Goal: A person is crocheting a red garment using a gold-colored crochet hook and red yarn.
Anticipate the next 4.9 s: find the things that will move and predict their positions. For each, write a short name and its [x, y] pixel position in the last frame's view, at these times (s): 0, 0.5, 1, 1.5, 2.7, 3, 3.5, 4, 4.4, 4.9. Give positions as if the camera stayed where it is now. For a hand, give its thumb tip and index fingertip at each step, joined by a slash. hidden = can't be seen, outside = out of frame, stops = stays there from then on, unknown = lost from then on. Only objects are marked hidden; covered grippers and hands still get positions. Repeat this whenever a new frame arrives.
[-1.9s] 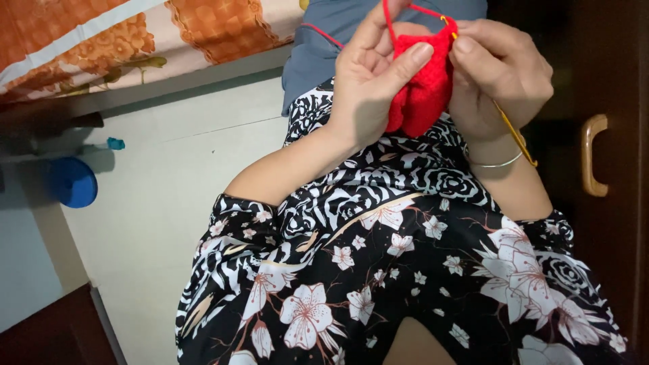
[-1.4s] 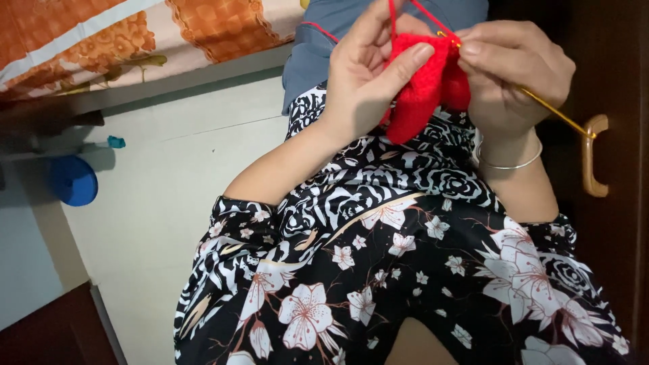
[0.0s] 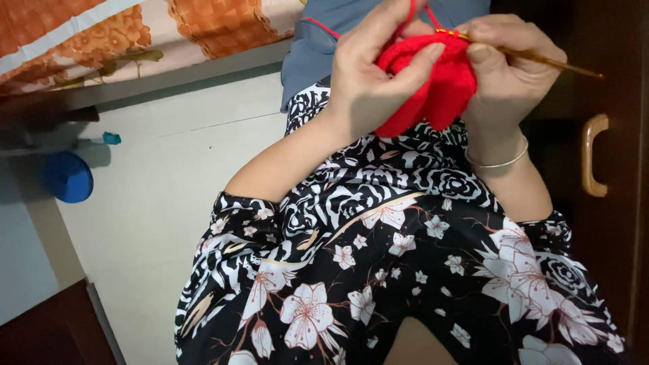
red crocheted garment: [431, 86] [439, 75] [426, 84] [428, 92] [426, 89] [431, 90] [434, 86] [434, 86] [431, 69] [435, 81]
gold crochet hook: [519, 54] [515, 20] [521, 55] [553, 77] [501, 43] [524, 36] [542, 30] [546, 46] [507, 82] [554, 76]
left hand: [436, 43]/[427, 0] [443, 42]/outside [446, 40]/[439, 11] [443, 51]/[432, 39] [444, 51]/[432, 2] [433, 49]/[433, 10] [427, 47]/[428, 3] [426, 40]/[431, 1] [434, 42]/[431, 0] [436, 44]/[434, 6]
right hand: [472, 41]/[475, 36] [492, 14]/outside [469, 34]/[468, 29] [477, 46]/[481, 52] [471, 39]/[460, 28] [491, 33]/[479, 24] [496, 23]/[484, 33] [484, 32]/[478, 39] [465, 48]/[454, 39] [505, 53]/[498, 51]

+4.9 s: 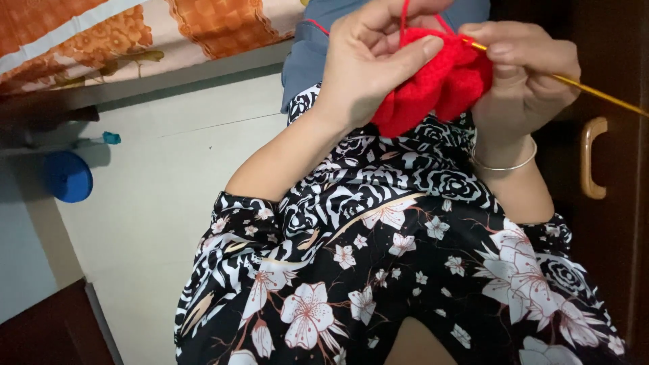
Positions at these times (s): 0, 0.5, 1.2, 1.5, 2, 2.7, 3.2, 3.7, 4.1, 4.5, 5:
red crocheted garment: [436, 81] [435, 95] [444, 89] [440, 91] [430, 94] [424, 80] [429, 92] [425, 92] [426, 90] [429, 87] [431, 87]
gold crochet hook: [556, 77] [544, 48] [529, 21] [529, 34] [542, 72] [528, 36] [522, 24] [520, 27] [539, 35] [533, 73] [491, 97]
left hand: [438, 45]/[435, 7] [441, 37]/outside [446, 41]/[458, 13] [439, 39]/outside [442, 52]/[437, 17] [433, 38]/[441, 12] [424, 56]/[435, 3] [422, 56]/[434, 5] [420, 54]/[434, 4] [421, 51]/[428, 3] [438, 61]/[431, 2]
right hand: [506, 53]/[500, 51] [503, 32]/[496, 35] [511, 12]/[497, 4] [501, 27]/[484, 20] [480, 44]/[475, 49] [492, 34]/[479, 35] [483, 22]/[471, 27] [492, 29]/[476, 33] [485, 30]/[480, 33] [470, 45]/[459, 45] [455, 45]/[452, 49]

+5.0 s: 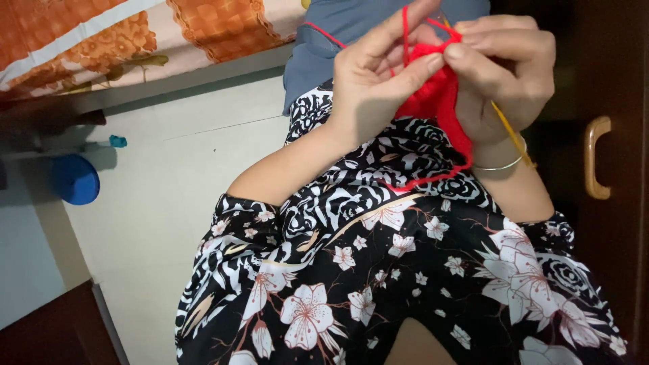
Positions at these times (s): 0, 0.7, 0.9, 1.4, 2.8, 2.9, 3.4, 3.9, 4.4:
red crocheted garment: [431, 89] [424, 97] [428, 92] [407, 105] [436, 71] [440, 69] [439, 72] [422, 91] [402, 99]
gold crochet hook: [491, 99] [547, 64] [529, 38] [488, 66] [540, 37] [532, 35] [526, 2] [528, 59] [550, 82]
left hand: [438, 63]/[430, 5] [422, 46]/[441, 18] [434, 48]/[457, 10] [406, 56]/[421, 17] [430, 3]/outside [438, 9]/outside [424, 12]/outside [428, 41]/outside [413, 54]/outside
right hand: [454, 48]/[451, 52] [498, 51]/[489, 56] [504, 42]/[499, 38] [446, 65]/[437, 56] outside outside outside [472, 47]/[470, 35] [482, 56]/[472, 64]

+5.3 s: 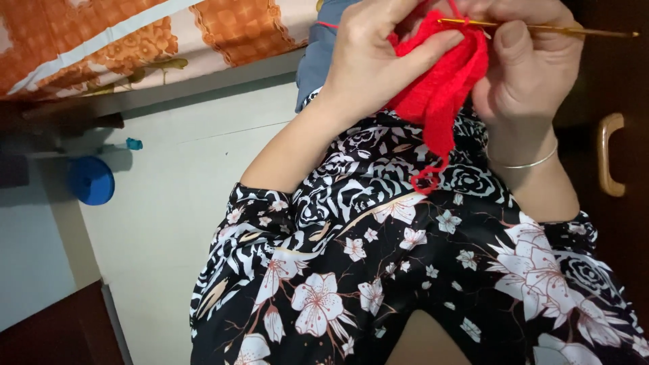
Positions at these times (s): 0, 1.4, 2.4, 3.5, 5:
red crocheted garment: [438, 81] [448, 77] [443, 85] [447, 75] [453, 87]
gold crochet hook: [540, 28] [556, 57] [564, 77] [549, 37] [541, 31]
left hand: [456, 31]/[444, 11] [435, 35]/outside [437, 41]/[439, 4] [444, 35]/outside [443, 37]/outside
right hand: [506, 30]/[495, 14] [502, 31]/[484, 32] [513, 58]/[503, 56] [526, 28]/[509, 19] [512, 23]/[495, 13]

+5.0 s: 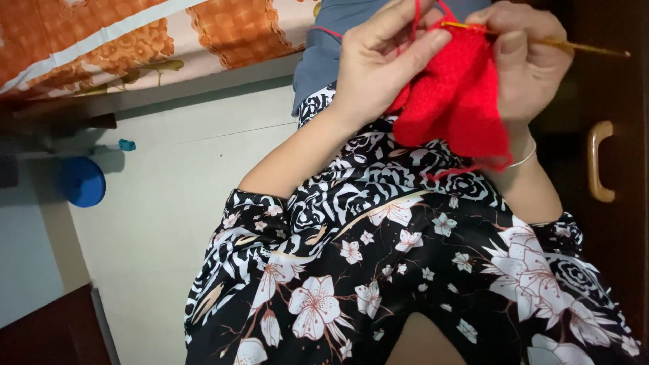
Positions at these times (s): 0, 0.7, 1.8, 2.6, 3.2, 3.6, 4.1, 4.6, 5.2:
red crocheted garment: [451, 93] [445, 92] [425, 108] [419, 71] [408, 73] [404, 74] [405, 73] [430, 77] [439, 107]
gold crochet hook: [537, 41] [539, 64] [547, 41] hidden hidden hidden hidden [520, 42] [525, 77]
left hand: [441, 45]/outside [451, 54]/[432, 39] [445, 68]/[467, 16] [409, 16]/[420, 11] unknown
right hand: [510, 32]/[493, 22] [503, 55]/[488, 47] [523, 34]/[511, 44] [431, 80]/[443, 32] unknown

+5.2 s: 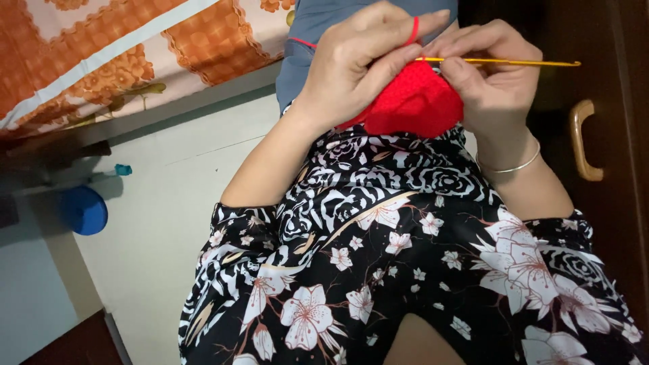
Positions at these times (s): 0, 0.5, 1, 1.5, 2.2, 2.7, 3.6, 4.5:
red crocheted garment: [414, 101] [416, 103] [414, 102] [411, 101] [412, 79] [408, 81] [424, 83] [420, 84]
gold crochet hook: [497, 61] [488, 36] [496, 36] [507, 47] [470, 96] [510, 88] [503, 53] [481, 40]
left hand: [418, 47]/[438, 16] [400, 59]/[410, 12] [399, 62]/[405, 18] [396, 62]/[403, 18] [408, 62]/[391, 7] [400, 50]/[400, 11] [412, 54]/[417, 11] [416, 57]/[391, 2]
right hand: [443, 56]/[448, 53] [457, 43]/[454, 40] [460, 45]/[463, 44] [461, 50]/[470, 46] [442, 62]/[429, 58] [466, 67]/[459, 68] [467, 46]/[461, 39] [461, 38]/[448, 24]

